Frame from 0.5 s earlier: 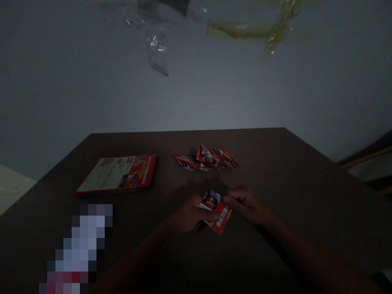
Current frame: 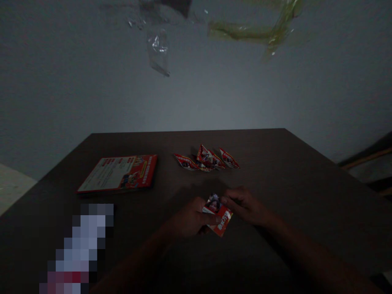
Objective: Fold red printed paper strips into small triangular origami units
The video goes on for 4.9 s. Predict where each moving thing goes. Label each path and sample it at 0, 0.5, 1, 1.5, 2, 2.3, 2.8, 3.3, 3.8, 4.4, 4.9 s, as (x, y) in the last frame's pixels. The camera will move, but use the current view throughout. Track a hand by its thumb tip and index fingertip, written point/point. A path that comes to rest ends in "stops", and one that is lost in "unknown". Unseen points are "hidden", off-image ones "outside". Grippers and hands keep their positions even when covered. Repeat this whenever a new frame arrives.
red printed folded paper: (217, 215) (220, 217) (221, 218) (219, 203) (220, 205) (222, 204) (222, 212) (224, 220) (222, 217) (216, 205) (220, 213)
left hand: (222, 220)/(213, 223) (222, 223)/(218, 229) (222, 224)/(218, 229) (220, 198)/(223, 203) (219, 200)/(219, 208) (220, 201)/(222, 204) (221, 205)/(219, 215) (221, 211)/(219, 221) (221, 209)/(222, 217) (215, 199)/(214, 207) (216, 208)/(215, 212)
right hand: (222, 202)/(232, 211) (219, 202)/(219, 208) (219, 203)/(217, 209) (226, 187)/(222, 191) (221, 194)/(220, 197) (224, 192)/(221, 197) (220, 198)/(218, 202) (218, 202)/(218, 207) (219, 199)/(218, 203) (225, 192)/(224, 197) (220, 201)/(216, 202)

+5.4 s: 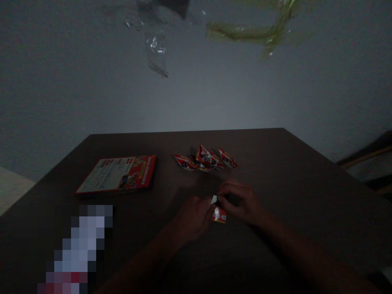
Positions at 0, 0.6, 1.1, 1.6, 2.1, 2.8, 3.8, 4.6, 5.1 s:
red printed folded paper: (218, 210) (217, 206) (210, 193) (213, 192) (215, 197) (210, 190) (214, 189) (219, 200) (214, 202)
left hand: (214, 206)/(214, 210) (215, 201)/(216, 205) (206, 192)/(209, 194) (210, 192)/(213, 194) (213, 193)/(218, 196) (204, 185)/(209, 187) (209, 194)/(206, 180) (219, 221)/(219, 217) (217, 211)/(219, 210)
right hand: (220, 198)/(220, 201) (221, 194)/(220, 197) (224, 188)/(219, 186) (221, 189)/(215, 190) (232, 177)/(228, 181) (222, 189)/(221, 191) (220, 193)/(215, 186) (217, 206)/(215, 204) (223, 209)/(217, 204)

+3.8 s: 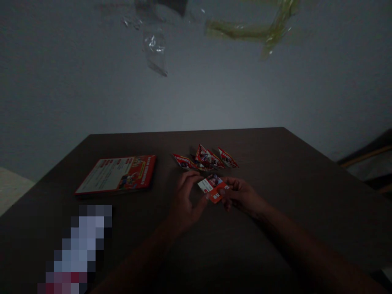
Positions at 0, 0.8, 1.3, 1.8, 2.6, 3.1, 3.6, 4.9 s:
red printed folded paper: (214, 188) (219, 199) (214, 201) (213, 199) (209, 196) (209, 197) (211, 199) (212, 201)
left hand: (209, 193)/(206, 179) (220, 221)/(219, 216) (217, 211)/(219, 209) (211, 207)/(212, 201) (200, 197)/(197, 198) (199, 194)/(196, 196) (201, 194)/(196, 197) (202, 196)/(198, 197)
right hand: (220, 192)/(215, 185) (217, 205)/(215, 203) (223, 208)/(217, 203) (222, 203)/(216, 204) (221, 197)/(214, 196) (218, 192)/(218, 196) (216, 188)/(218, 193) (215, 190)/(219, 194)

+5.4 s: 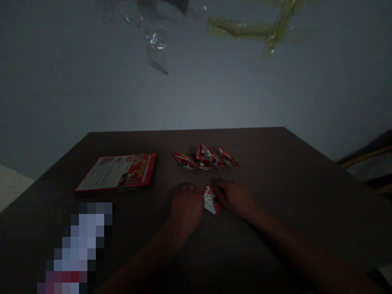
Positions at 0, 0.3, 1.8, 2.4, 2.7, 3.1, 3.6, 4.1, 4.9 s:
left hand: (202, 195)/(198, 197) (203, 195)/(198, 197) (200, 202)/(210, 188) stops
right hand: (214, 189)/(220, 194) (214, 189)/(220, 193) (211, 192)/(215, 193) (213, 196)/(212, 194) (213, 196)/(215, 191) (215, 196)/(215, 191) (215, 196)/(215, 190) (218, 195)/(218, 190) (228, 194)/(227, 192)

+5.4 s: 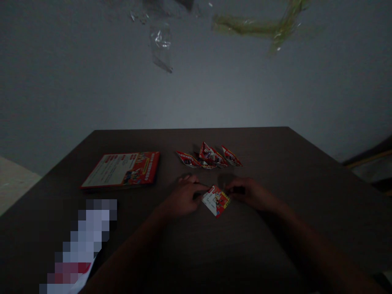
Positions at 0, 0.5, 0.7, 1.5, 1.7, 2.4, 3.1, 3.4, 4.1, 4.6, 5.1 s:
red printed folded paper: (216, 201) (216, 202) (217, 202) (217, 200) (217, 198) (219, 195) (219, 192) (222, 196) (225, 204) (214, 197) (214, 194)
left hand: (203, 197)/(212, 190) (204, 189)/(209, 186) (218, 202)/(217, 193) (219, 213)/(217, 193) (220, 209)/(217, 192) (221, 205)/(215, 196) (205, 199)/(212, 197) (212, 200)/(214, 197) (214, 208)/(217, 205) (202, 202)/(206, 197) (207, 201)/(211, 197)
right hand: (231, 196)/(226, 194) (229, 195)/(223, 192) (228, 194)/(223, 192) (227, 194)/(221, 191) (229, 197)/(221, 190) (228, 194)/(223, 192) (227, 188)/(223, 187) (227, 189)/(220, 188) (226, 193)/(219, 191) (224, 204)/(221, 192) (225, 199)/(220, 194)

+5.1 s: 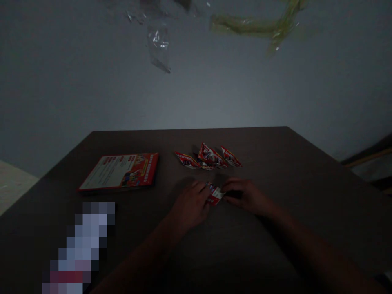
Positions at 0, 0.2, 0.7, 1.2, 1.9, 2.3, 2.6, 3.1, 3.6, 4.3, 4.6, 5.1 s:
left hand: (207, 202)/(211, 198) (209, 202)/(212, 198) (203, 196)/(202, 197) (202, 193)/(200, 196) (203, 189)/(199, 191) (203, 190)/(198, 192) (203, 189)/(198, 192) (204, 189)/(198, 192) (202, 190)/(203, 187) (211, 191)/(212, 185) stops
right hand: (225, 199)/(220, 195) (224, 200)/(219, 197) (223, 196)/(218, 195) (223, 193)/(222, 195) (219, 188)/(221, 191) (219, 189)/(221, 192) (219, 189)/(221, 193) (219, 189)/(221, 191) (219, 189)/(222, 192) (219, 189)/(221, 192) (220, 189)/(222, 192) (214, 189)/(223, 193)

